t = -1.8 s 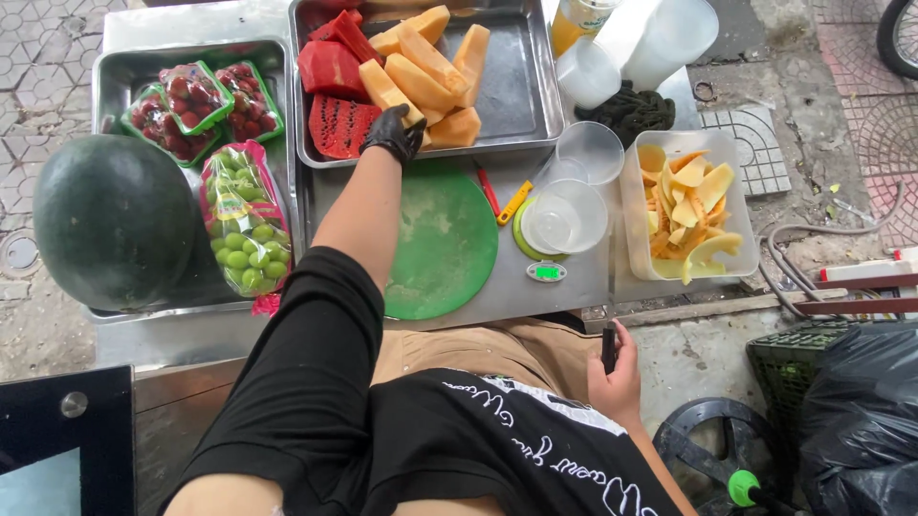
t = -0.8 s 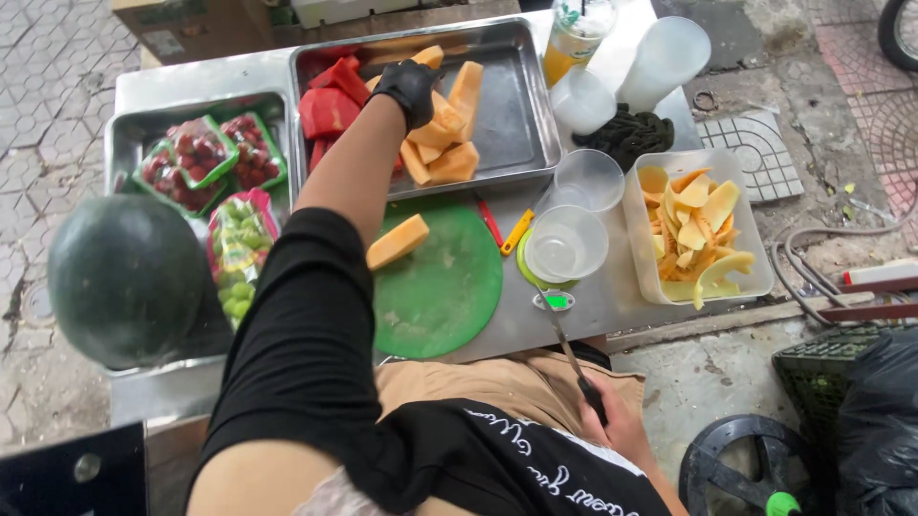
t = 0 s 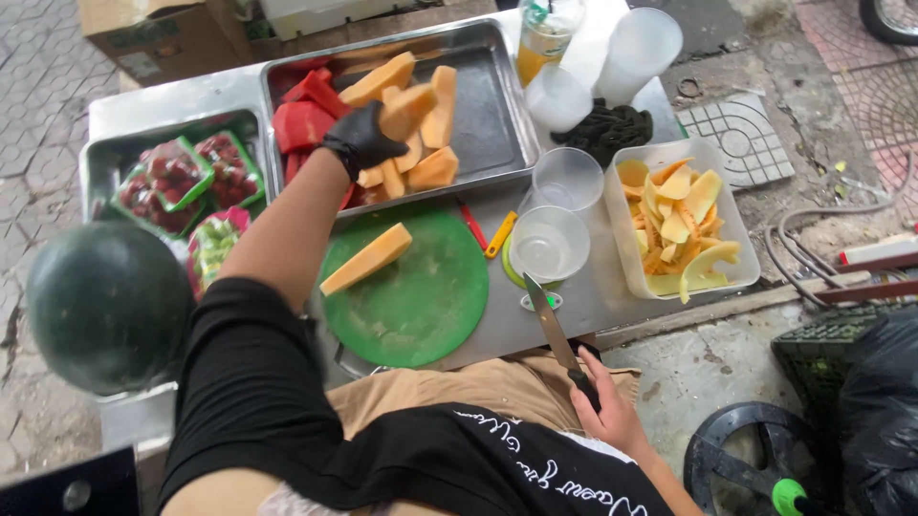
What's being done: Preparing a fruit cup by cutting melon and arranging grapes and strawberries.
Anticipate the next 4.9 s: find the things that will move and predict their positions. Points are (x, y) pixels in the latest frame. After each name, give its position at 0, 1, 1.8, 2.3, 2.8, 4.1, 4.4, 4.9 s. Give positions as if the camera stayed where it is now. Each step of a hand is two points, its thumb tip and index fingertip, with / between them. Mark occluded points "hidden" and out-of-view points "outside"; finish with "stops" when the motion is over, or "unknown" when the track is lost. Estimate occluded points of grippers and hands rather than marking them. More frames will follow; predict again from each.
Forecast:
large black-handled knife: (556, 338) (440, 311) (427, 327) (418, 333) (407, 338) (495, 349) (465, 342) (511, 312)
thick peeled melon wedge: (406, 110) (402, 304) (397, 314) (390, 327) (389, 326) (341, 332) stops
bunch of small melon slices: hidden hidden (410, 304) (410, 304) (410, 304) (403, 312) (410, 300) (445, 286)
left hand: (405, 152)/(385, 114) (408, 328)/(389, 299) (409, 338)/(381, 307) (387, 340)/(377, 323) (385, 334)/(379, 319) (400, 342)/(386, 293) (403, 324)/(403, 277) (450, 288)/(445, 244)
right hand: (577, 393)/(584, 355) (484, 351)/(459, 310) (473, 361)/(444, 323) (467, 363)/(439, 324) (461, 374)/(430, 335) (527, 372)/(506, 332) (492, 362)/(474, 324) (540, 349)/(523, 296)

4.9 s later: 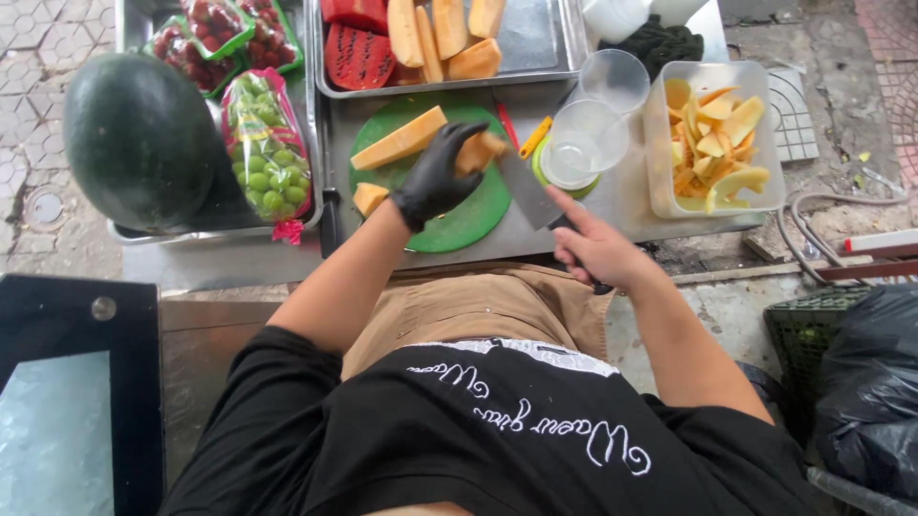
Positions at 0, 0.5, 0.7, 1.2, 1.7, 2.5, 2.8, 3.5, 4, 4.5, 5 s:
large black-handled knife: (535, 201) (642, 176) (581, 196) (498, 217) (605, 203) (528, 221) (477, 216) (508, 224) (528, 215) (481, 203) (484, 200)
thick peeled melon wedge: (369, 198) (369, 198) (369, 198) (369, 198) (369, 198) (373, 204) (399, 205) (446, 191) (467, 146) stops
bunch of small melon slices: (480, 151) (584, 157) stops
left hand: (479, 174)/(484, 123) (569, 148)/(577, 84) (470, 161)/(464, 110) (455, 186)/(468, 148) (575, 133)/(604, 108) (381, 219)/(368, 174) (412, 214)/(397, 177) (444, 210)/(444, 172) (449, 147)/(441, 102) (395, 163)/(392, 129) (396, 168)/(394, 130)
right hand: (558, 238)/(549, 190) (645, 237)/(666, 185) (600, 260)/(603, 207) (508, 239)/(503, 204) (619, 222)/(615, 187) (548, 264)/(543, 220) (507, 263)/(499, 218) (524, 274)/(527, 227) (532, 273)/(547, 228) (509, 248)/(500, 206) (508, 246)/(504, 205)

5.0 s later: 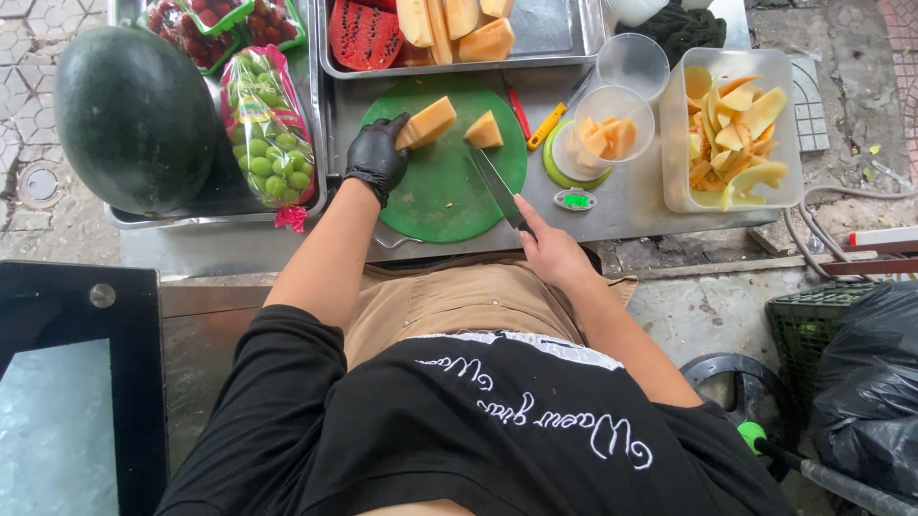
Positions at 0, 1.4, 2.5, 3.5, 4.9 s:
large black-handled knife: (498, 189) (498, 186) (514, 199) (540, 180) (485, 195)
thick peeled melon wedge: (483, 130) (483, 130) (483, 130) (491, 148) (452, 178)
left hand: (407, 153)/(406, 114) (405, 151)/(402, 112) (414, 153)/(416, 117) (493, 158)/(503, 136) (448, 197)/(435, 178)
right hand: (522, 237)/(518, 194) (521, 235)/(522, 191) (532, 241)/(533, 197) (552, 232)/(560, 186) (519, 234)/(504, 192)

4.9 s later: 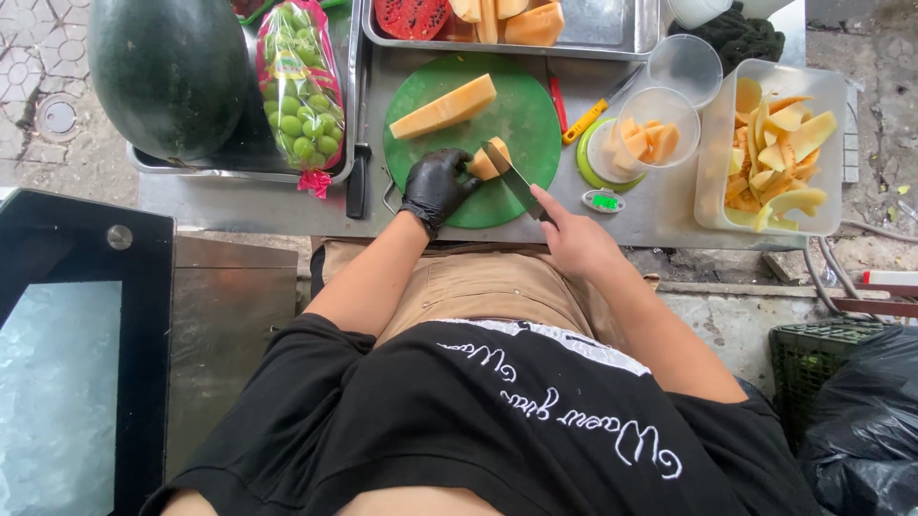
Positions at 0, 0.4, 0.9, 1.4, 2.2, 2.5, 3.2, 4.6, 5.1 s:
large black-handled knife: (516, 183) (508, 180) (524, 184) (540, 203) (748, 181) (736, 158) (660, 189) (590, 211) (569, 200)
long peeled melon wedge: (443, 109) (443, 109) (443, 109) (443, 109) (443, 109) (462, 100) (473, 120) (489, 138) (486, 142)
thick peeled melon wedge: (488, 161) (487, 161) (484, 161) (525, 167) hidden hidden hidden hidden hidden
left hand: (477, 180)/(467, 159) (475, 181)/(461, 169) (471, 176)/(461, 154) (512, 182)/(523, 146) (529, 95)/(541, 55) (459, 119)/(462, 68) (456, 145)/(467, 102) (470, 169)/(479, 119) (471, 169)/(479, 123)
right hand: (544, 228)/(536, 182) (543, 240)/(529, 193) (548, 237)/(540, 191) (554, 243)/(554, 198) (722, 251)/(768, 204) (710, 235)/(755, 187) (653, 262)/(682, 212) (606, 274)/(617, 226) (587, 258)/(592, 210)

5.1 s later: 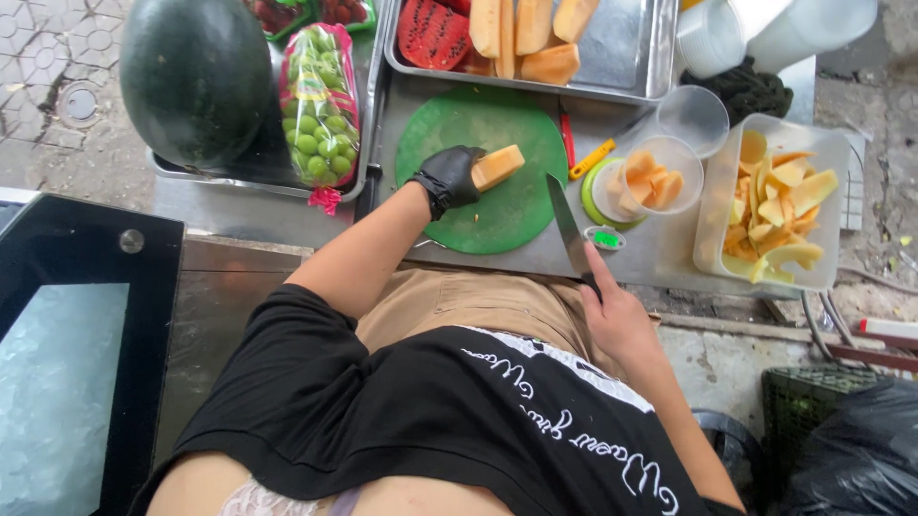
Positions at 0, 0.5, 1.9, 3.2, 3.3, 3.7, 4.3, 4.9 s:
large black-handled knife: (569, 232) (531, 190) (535, 205) (752, 289) (764, 289) (714, 266) (651, 261) (675, 292)
long peeled melon wedge: (492, 168) (494, 172) (450, 176) (450, 176) (450, 176) (455, 168) (491, 217) (613, 98)
left hand: (476, 192)/(487, 148) (475, 184)/(482, 169) (490, 182)/(507, 140) (628, 161)/(660, 118) (538, 157)/(556, 89) (427, 185)/(442, 148) (470, 230)/(486, 204) (603, 95)/(606, 85)
right hand: (583, 290)/(591, 244) (549, 245)/(543, 199) (543, 248)/(550, 207) (687, 337)/(731, 304) (692, 344)/(737, 314) (655, 324)/(697, 289) (616, 328)/(648, 288) (646, 357)/(684, 319)

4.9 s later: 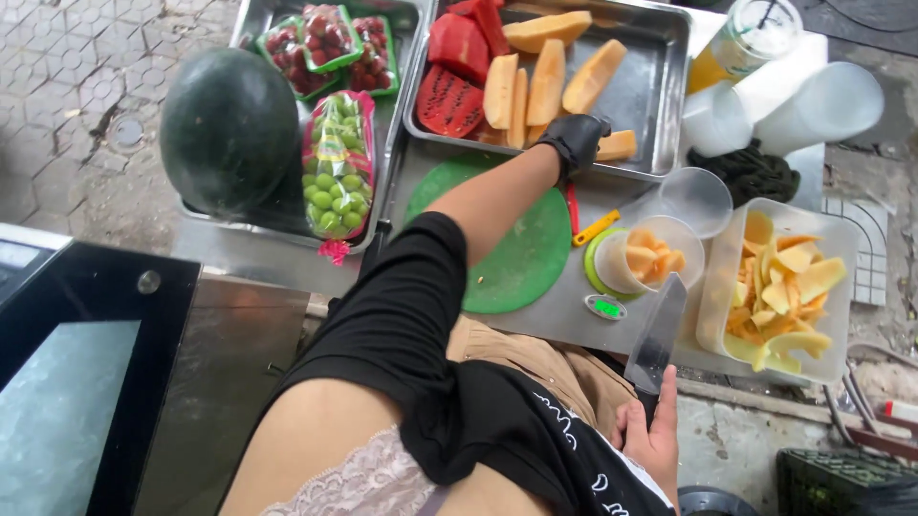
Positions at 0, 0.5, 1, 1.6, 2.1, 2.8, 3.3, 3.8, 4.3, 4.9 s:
large black-handled knife: (657, 344) (531, 272) (452, 224) stops
small red paring knife: (572, 205) (572, 205) (585, 188) (596, 174) (585, 177) (364, 139) (361, 164) (353, 248) (363, 147) (441, 183)
pink plastic bag of green grapes: (337, 168) (337, 168) (337, 168) (337, 168) (357, 156) (337, 161) (335, 161) (343, 161) (350, 157) (340, 161)
left hand: (602, 142)/(606, 133) (342, 233)/(284, 208) (339, 219)/(317, 224) (372, 137)/(338, 142) (366, 130)/(367, 133) (355, 132)/(352, 140) (352, 129)/(347, 138) (355, 127)/(348, 135) (354, 156)/(348, 159) (307, 170)/(307, 182)
right hand: (630, 407)/(671, 370) (556, 327)/(575, 277) (547, 186)/(554, 169) (590, 187)/(624, 170) (600, 198)/(615, 196) (383, 142)/(378, 132) (387, 175)/(383, 163) (386, 256)/(375, 243) (362, 175)/(374, 165) (440, 197)/(451, 196)

